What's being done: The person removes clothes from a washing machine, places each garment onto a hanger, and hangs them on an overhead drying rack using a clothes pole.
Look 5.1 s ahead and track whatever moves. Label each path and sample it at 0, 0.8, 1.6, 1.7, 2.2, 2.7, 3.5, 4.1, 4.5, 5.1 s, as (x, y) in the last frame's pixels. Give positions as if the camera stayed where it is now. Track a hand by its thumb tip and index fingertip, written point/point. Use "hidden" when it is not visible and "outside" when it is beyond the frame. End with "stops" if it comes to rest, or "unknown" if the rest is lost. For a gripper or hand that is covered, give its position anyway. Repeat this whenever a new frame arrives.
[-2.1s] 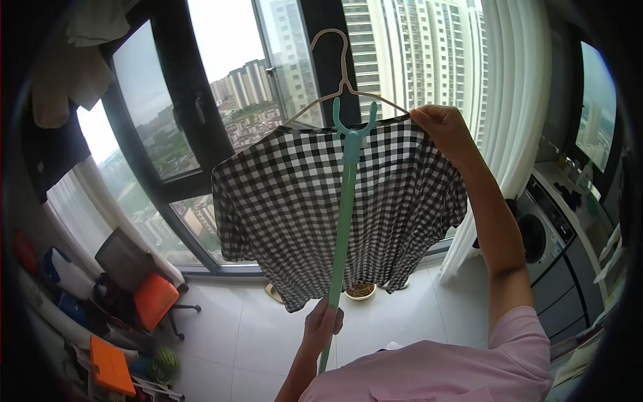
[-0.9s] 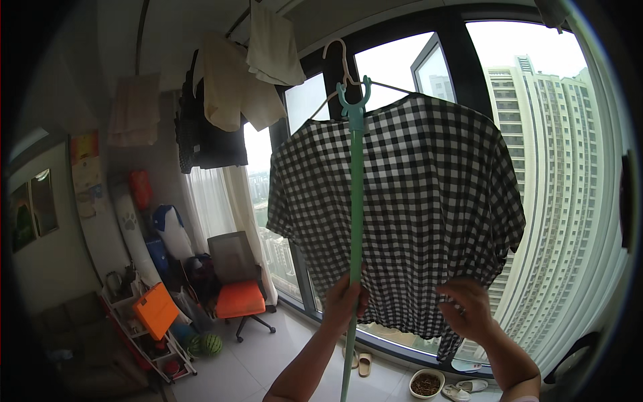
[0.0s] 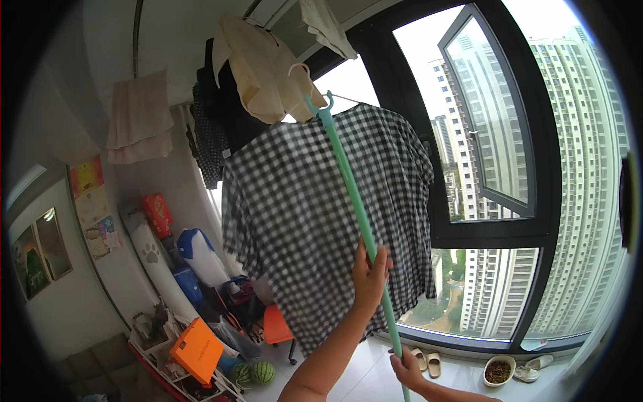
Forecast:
green clothes pole: (374, 261) (358, 168) (320, 170) (316, 166) (323, 148) (343, 114) (391, 135) (509, 114) hidden hidden
black-and-white checkered shirt: (330, 216) (304, 78) (286, 74) (286, 69) (279, 32) (287, 64) stops
cream towel: (328, 28) (328, 28) (328, 28) (328, 28) (328, 28) (328, 28) (320, 17) outside hidden hidden
left hand: (379, 249)/(375, 239) (295, 327)/(283, 315) (259, 362)/(254, 357) (258, 364)/(254, 358) (266, 361)/(264, 358) (290, 360)/(290, 355) (307, 366)/(306, 360) (362, 356)/(362, 349) (417, 368)/(419, 361) (536, 378)/(535, 370)
right hand: (393, 357)/(392, 355) (331, 121)/(336, 132) (293, 92)/(292, 108) (291, 85)/(291, 99) (290, 68)/(288, 82) (355, 140)/(347, 153) (350, 62)/(359, 79) (452, 20)/(462, 40) unknown

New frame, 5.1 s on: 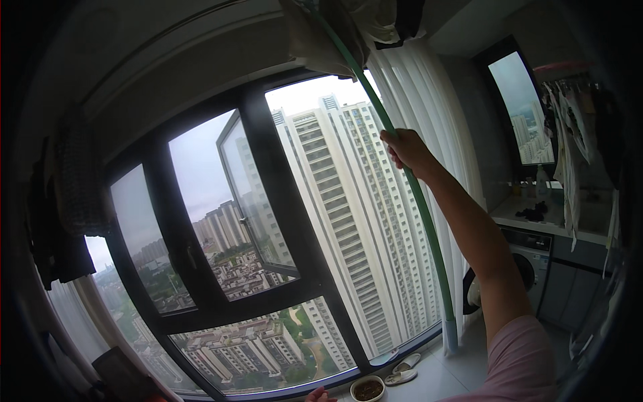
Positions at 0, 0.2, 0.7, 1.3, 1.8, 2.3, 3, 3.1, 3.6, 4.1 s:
green clothes pole: (407, 169) (419, 180) (324, 308) (335, 344) (336, 366) (334, 371) (397, 326) (414, 313) (451, 265) (469, 245)
cream towel: (323, 38) (327, 52) (327, 52) hidden hidden hidden hidden hidden hidden hidden
left hand: (325, 392)/(323, 387) (339, 382)/(339, 377) (353, 334)/(358, 339) (342, 336)/(347, 341) (330, 354)/(333, 357) (333, 358)/(337, 361) (395, 317)/(398, 321) (411, 304)/(414, 308) (450, 259)/(452, 262) (468, 240)/(469, 243)
right hand: (384, 135)/(386, 148) (425, 218)/(426, 227) (399, 395)/(403, 383) outside outside outside outside outside (512, 364)/(510, 369) (523, 300)/(522, 303)

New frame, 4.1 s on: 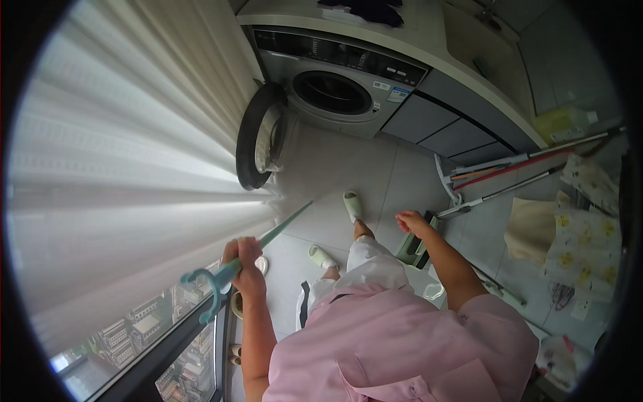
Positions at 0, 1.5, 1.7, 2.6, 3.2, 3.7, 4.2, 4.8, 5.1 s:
green clothes pole: (253, 250) (268, 73) (260, 161) hidden hidden hidden hidden hidden hidden
black dress: hidden (335, 107) (343, 105) (455, 174) (544, 262) (468, 316) (505, 279) (509, 326) (567, 304)
left hand: (242, 241)/(251, 243) (237, 178)/(243, 181) (258, 200)/(261, 202) outside (428, 246)/(421, 254) (517, 330)/(519, 320) (456, 297)/(480, 265) (531, 313)/(556, 295) (587, 312)/(605, 291)
right hand: (399, 214)/(398, 218) (348, 137)/(354, 138) (366, 126)/(373, 133) unknown

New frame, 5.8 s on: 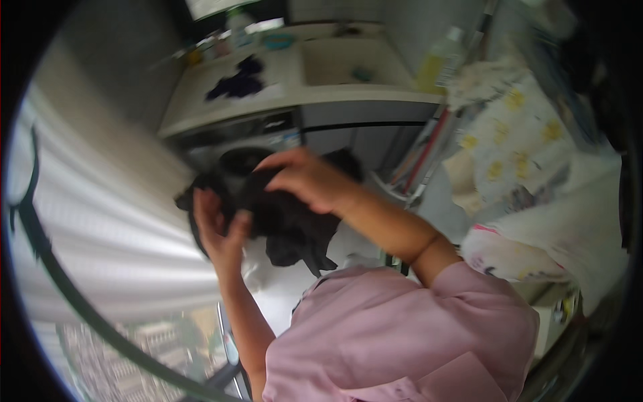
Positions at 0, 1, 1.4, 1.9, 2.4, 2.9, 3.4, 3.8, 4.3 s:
black dress: (286, 216) (355, 198) (368, 225) (376, 250) (395, 251) (408, 252) (414, 246) (416, 250) (409, 239)
pink clothes hanger: hidden hidden hidden hidden hidden hidden hidden (539, 146) (563, 225)
white cloth with yellow prints: (507, 136) (507, 136) (504, 86) (501, 80) (498, 74) (515, 103) (523, 112) (545, 129) (542, 197)
left hand: (226, 217)/(201, 198) (328, 164)/(333, 171) (337, 177)/(326, 172) (342, 204)/(328, 196) (366, 203)/(368, 207) (391, 207)/(385, 223) (401, 202)/(396, 217) (399, 208)/(399, 217) (392, 195)/(395, 198)
right hand: (276, 185)/(264, 176) (588, 177)/(588, 159) (524, 138)/(547, 124) (505, 106)/(531, 94) (514, 108)/(524, 98) (509, 130)/(514, 127) (530, 135)/(530, 132) (541, 132)/(538, 133) (570, 220)/(565, 222)

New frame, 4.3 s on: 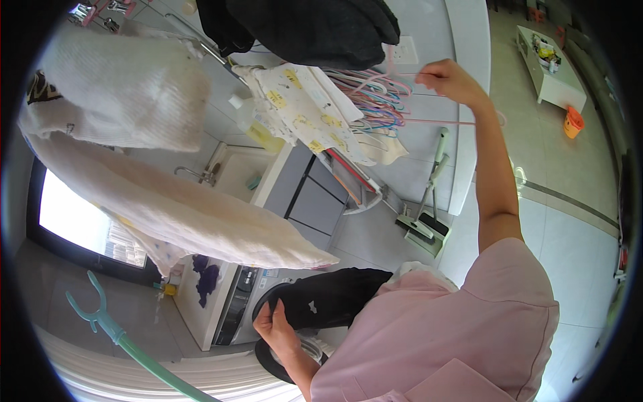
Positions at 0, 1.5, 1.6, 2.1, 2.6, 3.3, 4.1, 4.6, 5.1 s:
green clothes pole: (176, 382) (176, 382) (176, 382) (176, 382) (176, 382) (176, 382) (176, 382) (176, 382) outside
black dress: (323, 299) (299, 370) (298, 376) (291, 393) outside (308, 376) (296, 383) (321, 398) outside
pink clothes hanger: (427, 90) (282, 332) (286, 331) (265, 369) (270, 380) (278, 369) (256, 359) (265, 386) outside
left hand: (278, 301)/(284, 297) (242, 373)/(247, 369) (241, 379)/(247, 375) (241, 395)/(243, 389) outside (288, 391)/(264, 393) outside outside outside
right hand: (423, 79)/(425, 85) (297, 316)/(305, 325) (287, 304)/(295, 322) (265, 347)/(277, 357) (272, 365)/(286, 371) (281, 374)/(286, 363) (243, 357)/(257, 348) (257, 386)/(262, 380) outside

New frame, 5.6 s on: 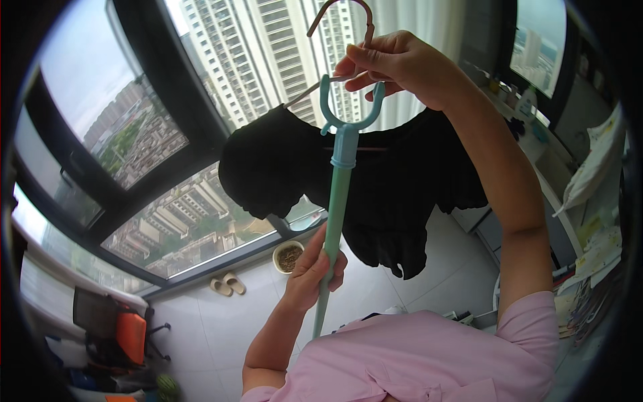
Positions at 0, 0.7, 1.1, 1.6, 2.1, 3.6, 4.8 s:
green clothes pole: (329, 256) (185, 369) (132, 393) (85, 381) hidden hidden hidden
black dress: (372, 191) (146, 340) (114, 379) (94, 368) hidden hidden hidden
pink clothes hanger: (354, 80) (86, 263) (63, 333) hidden hidden hidden hidden
left hand: (324, 254)/(331, 220) (186, 364)/(177, 334) (135, 389)/(129, 367) (91, 382)/(86, 377) unknown
right hand: (351, 51)/(344, 71) (59, 266)/(76, 266) unknown

